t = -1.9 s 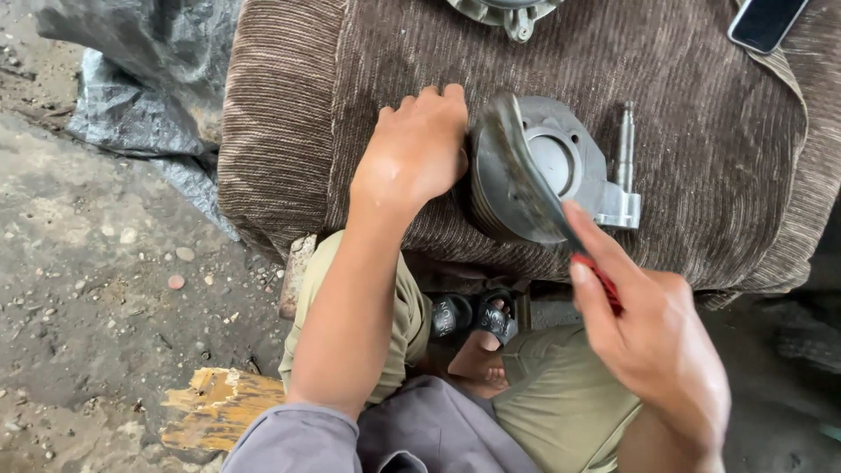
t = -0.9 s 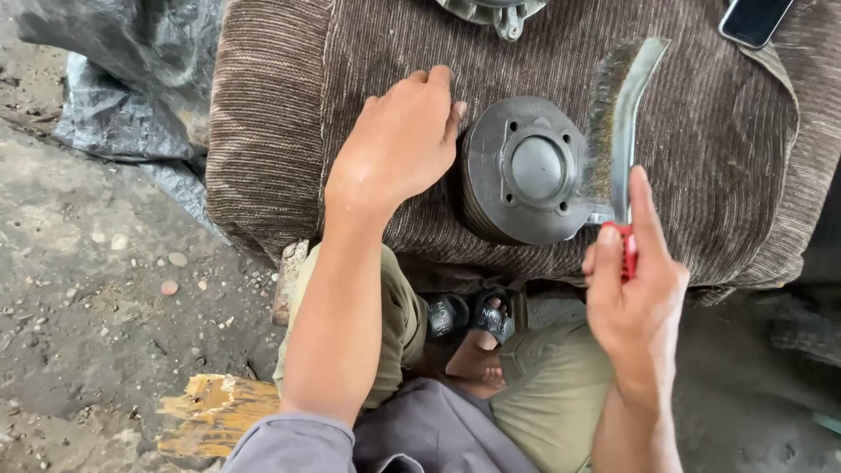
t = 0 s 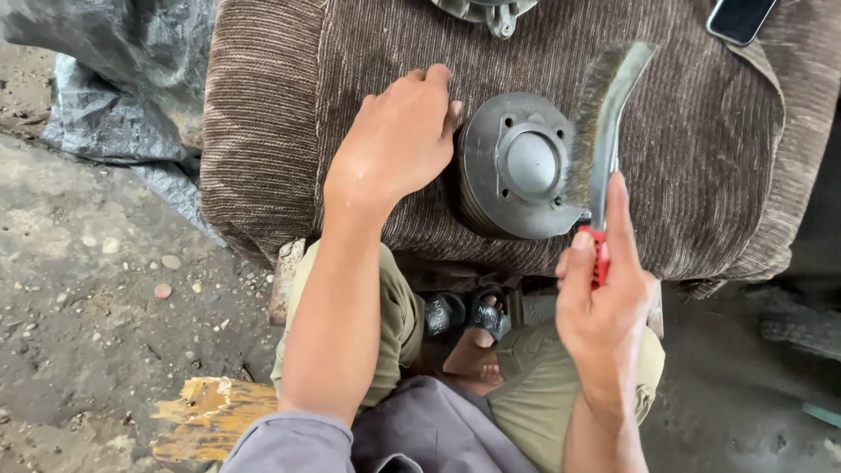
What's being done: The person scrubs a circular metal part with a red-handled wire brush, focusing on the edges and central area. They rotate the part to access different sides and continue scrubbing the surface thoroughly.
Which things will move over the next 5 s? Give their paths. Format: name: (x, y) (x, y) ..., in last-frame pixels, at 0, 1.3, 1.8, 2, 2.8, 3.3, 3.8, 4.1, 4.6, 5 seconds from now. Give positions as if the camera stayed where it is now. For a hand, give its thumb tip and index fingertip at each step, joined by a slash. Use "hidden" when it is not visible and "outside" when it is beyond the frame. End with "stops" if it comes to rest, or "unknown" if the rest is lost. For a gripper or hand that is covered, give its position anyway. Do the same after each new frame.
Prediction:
red-handled wire brush: (602, 175) (615, 179) (615, 180) (615, 175) (618, 143) (617, 162) (615, 175) (614, 181) (619, 146) (617, 178)
right hand: (574, 240)/(607, 183) (600, 229)/(632, 177) (591, 237)/(626, 185) (591, 233)/(626, 184) (597, 198)/(634, 148) (594, 216)/(633, 165) (591, 232)/(630, 181) (588, 237)/(628, 187) (597, 200)/(639, 151) (592, 233)/(633, 183)

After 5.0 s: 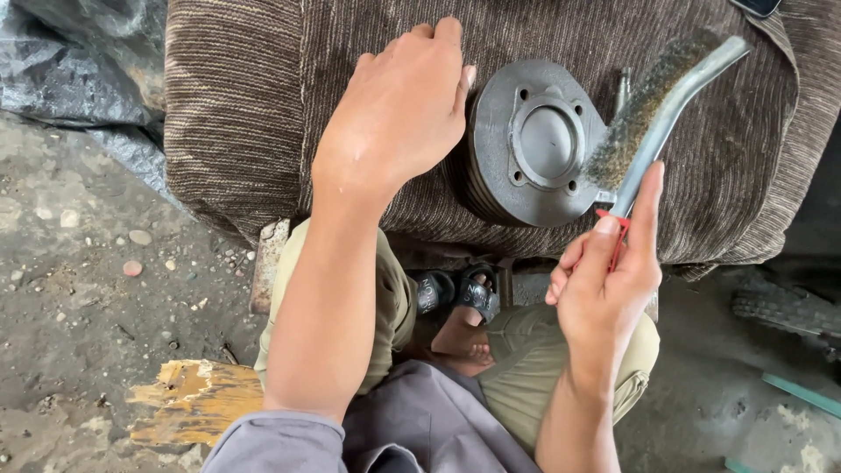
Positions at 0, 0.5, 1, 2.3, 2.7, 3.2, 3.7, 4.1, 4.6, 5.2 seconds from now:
red-handled wire brush: (643, 158) (644, 158) (645, 151) (642, 86) (636, 166) (639, 95) (639, 137) (639, 162) (548, 136) (638, 169)
right hand: (611, 219)/(660, 165) (611, 219)/(660, 162) (613, 209)/(662, 153) (633, 154)/(660, 81) (635, 242)/(654, 171) (629, 165)/(657, 95) (625, 205)/(657, 139) (614, 233)/(653, 167) (543, 230)/(576, 157) (627, 230)/(658, 177)

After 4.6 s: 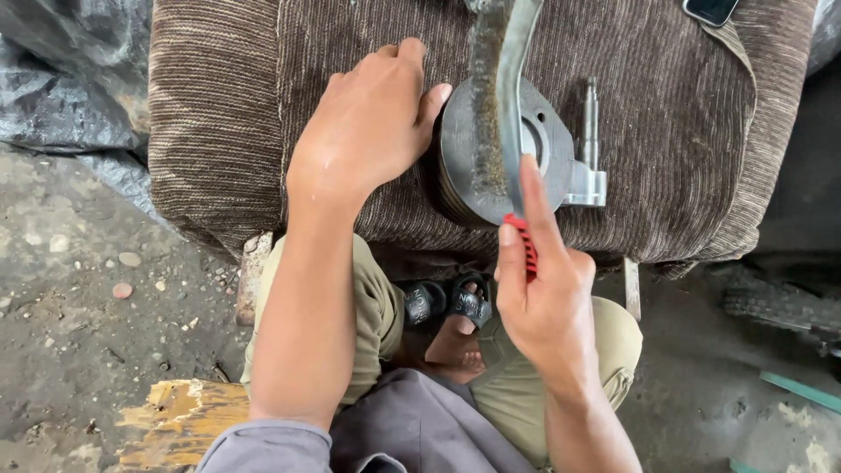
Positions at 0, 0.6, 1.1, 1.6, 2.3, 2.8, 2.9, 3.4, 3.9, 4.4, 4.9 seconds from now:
red-handled wire brush: (510, 145) (602, 172) (598, 151) (601, 219) (578, 205) (572, 189) (572, 189) (556, 164) (540, 120) (526, 91) (529, 81)
left hand: (435, 90)/(407, 82) (438, 87)/(410, 74) (445, 94)/(414, 76) (445, 92)/(413, 75) (450, 90)/(412, 77) (452, 90)/(413, 72) (452, 91)/(415, 77) (456, 94)/(417, 70) (458, 96)/(418, 74) (492, 182)/(424, 96) (490, 182)/(420, 102)
right hand: (513, 233)/(536, 163) (595, 230)/(621, 178) (617, 206)/(616, 148) (623, 277)/(626, 216) (592, 268)/(597, 206) (583, 253)/(593, 192) (585, 251)/(591, 191) (573, 226)/(574, 164) (565, 176)/(560, 110) (558, 151)/(554, 87) (551, 141)/(548, 79)

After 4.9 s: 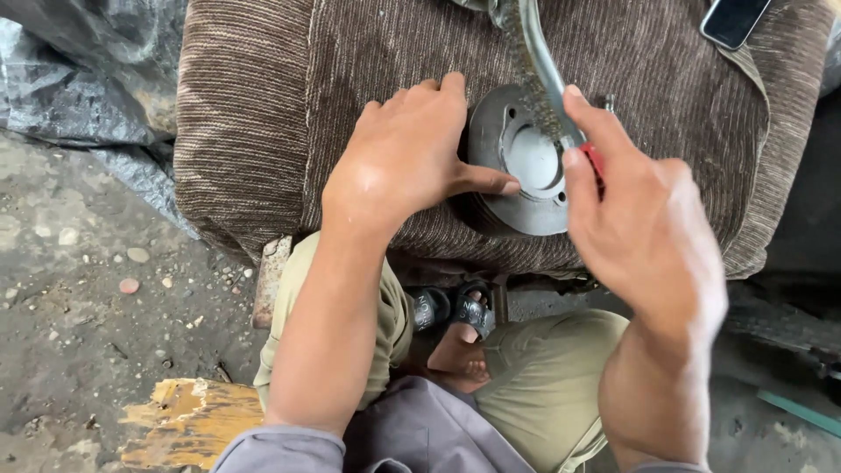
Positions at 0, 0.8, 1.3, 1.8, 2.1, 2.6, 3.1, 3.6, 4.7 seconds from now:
red-handled wire brush: (561, 102) (547, 108) (555, 173) (526, 140) (551, 153) (546, 118) (531, 157) (538, 222) (528, 184)
left hand: (511, 197)/(446, 115) (505, 197)/(452, 135) (503, 202)/(454, 118) (503, 202)/(457, 116) (502, 221)/(454, 106) (484, 249)/(453, 98) (483, 249)/(448, 106) (488, 244)/(442, 155) (484, 241)/(407, 181)
right hand: (580, 162)/(580, 102) (580, 176)/(576, 124) (586, 224)/(579, 175) (559, 192)/(549, 142) (579, 203)/(575, 154) (565, 188)/(563, 135) (561, 231)/(554, 175) (570, 290)/(562, 234) (560, 254)/(555, 198)

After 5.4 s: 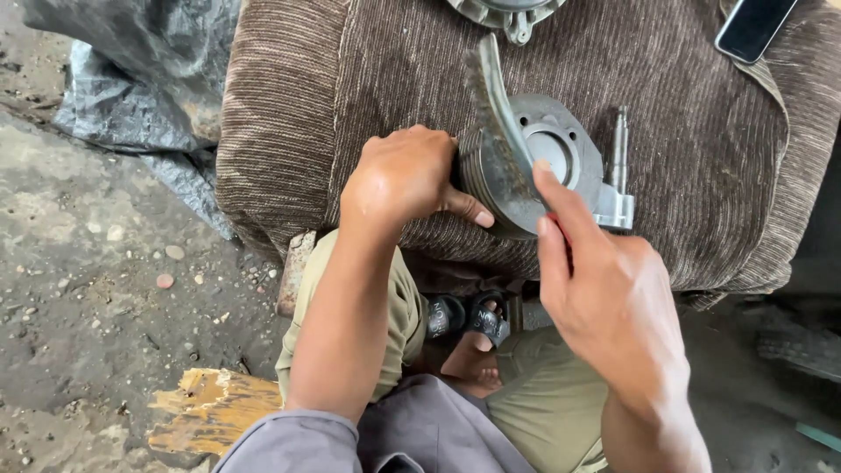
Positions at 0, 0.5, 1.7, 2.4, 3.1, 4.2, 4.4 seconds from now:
red-handled wire brush: (523, 166) (586, 243) (612, 227) (596, 230) (595, 223) (607, 224) (605, 223)
left hand: (482, 235)/(434, 188) (482, 232)/(449, 188) (482, 221)/(456, 95) (526, 230)/(554, 127) (519, 218)/(521, 194) (521, 227)/(521, 208) (521, 222)/(520, 203)
right hand: (554, 228)/(548, 177) (609, 305)/(610, 254) (673, 259)/(659, 233) (648, 219)/(637, 225) (646, 201)/(639, 195) (828, 218)/(772, 236) (827, 227)/(776, 249)

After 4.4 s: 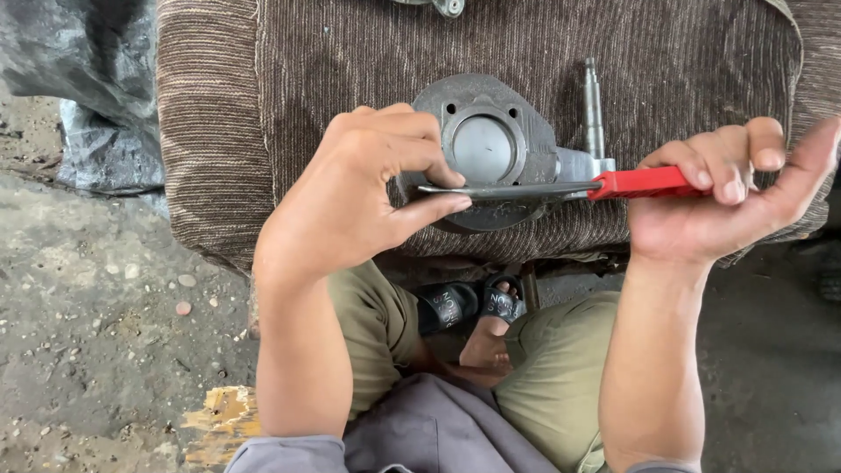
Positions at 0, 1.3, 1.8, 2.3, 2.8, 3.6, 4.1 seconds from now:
red-handled wire brush: (559, 189) (541, 211) (761, 128) (735, 127) (700, 131) (589, 213) (550, 208)
left hand: (460, 208)/(448, 190) (449, 149)/(500, 60) (120, 184)/(197, 15) (133, 130)/outside (199, 75)/outside (241, 41)/outside (360, 81)/(364, 11)
right hand: (840, 141)/(777, 181) (594, 248)/(592, 206) (659, 160)/(663, 141) (631, 132)/(646, 120) (611, 205)/(632, 178) (640, 249)/(613, 197) (599, 237)/(584, 191)

